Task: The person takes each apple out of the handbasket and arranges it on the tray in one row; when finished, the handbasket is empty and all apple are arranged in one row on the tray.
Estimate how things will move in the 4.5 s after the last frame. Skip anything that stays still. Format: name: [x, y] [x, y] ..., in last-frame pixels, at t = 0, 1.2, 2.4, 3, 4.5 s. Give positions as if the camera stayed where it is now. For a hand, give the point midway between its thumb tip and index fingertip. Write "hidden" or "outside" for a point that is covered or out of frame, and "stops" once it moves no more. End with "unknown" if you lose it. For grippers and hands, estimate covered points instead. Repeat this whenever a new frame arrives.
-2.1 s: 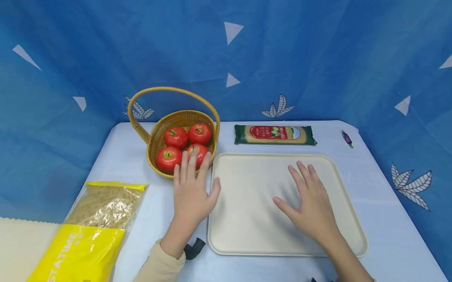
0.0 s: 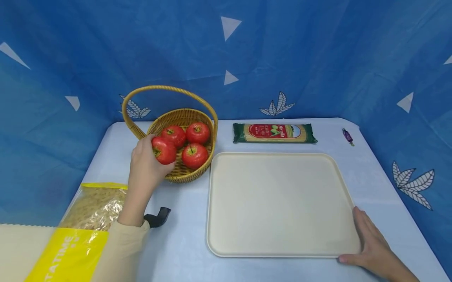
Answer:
red apple: [163, 150] [300, 184] [334, 179] stops
left hand: [162, 150] [307, 186] [339, 179] [343, 178] [192, 145]

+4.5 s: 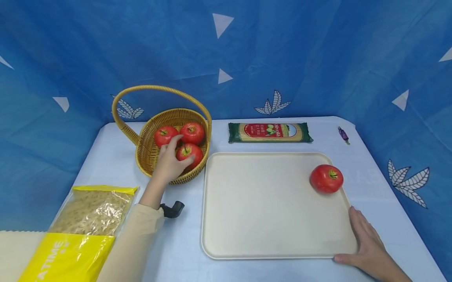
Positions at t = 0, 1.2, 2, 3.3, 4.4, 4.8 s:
red apple: [189, 156] [189, 155] [205, 157] [295, 179] stops
left hand: [186, 146] [191, 153] [211, 154] [303, 179] [298, 174] [236, 154]

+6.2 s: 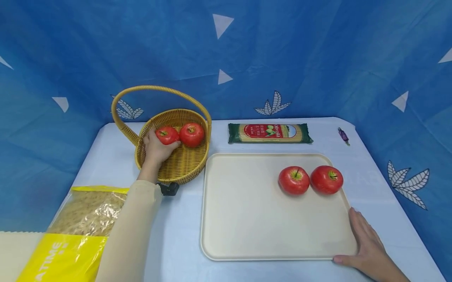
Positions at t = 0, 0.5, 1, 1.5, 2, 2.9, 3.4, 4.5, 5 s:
red apple: [166, 137] [166, 138] [166, 144] [228, 178] [259, 179] [264, 176] stops
left hand: [162, 134] [164, 136] [168, 140] [232, 176] [263, 179] [267, 174] [263, 166] [188, 130] [191, 131]

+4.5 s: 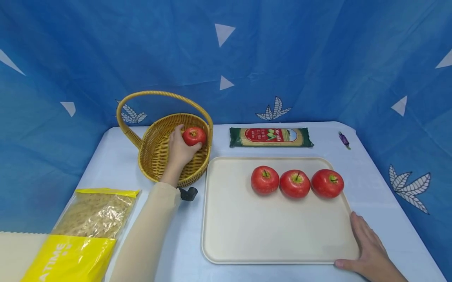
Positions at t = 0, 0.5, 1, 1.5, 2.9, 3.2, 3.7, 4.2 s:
red apple: [194, 138] [195, 137] [192, 141] [183, 135] [235, 180] stops
left hand: [190, 134] [193, 135] [191, 138] [183, 132] [238, 179] stops

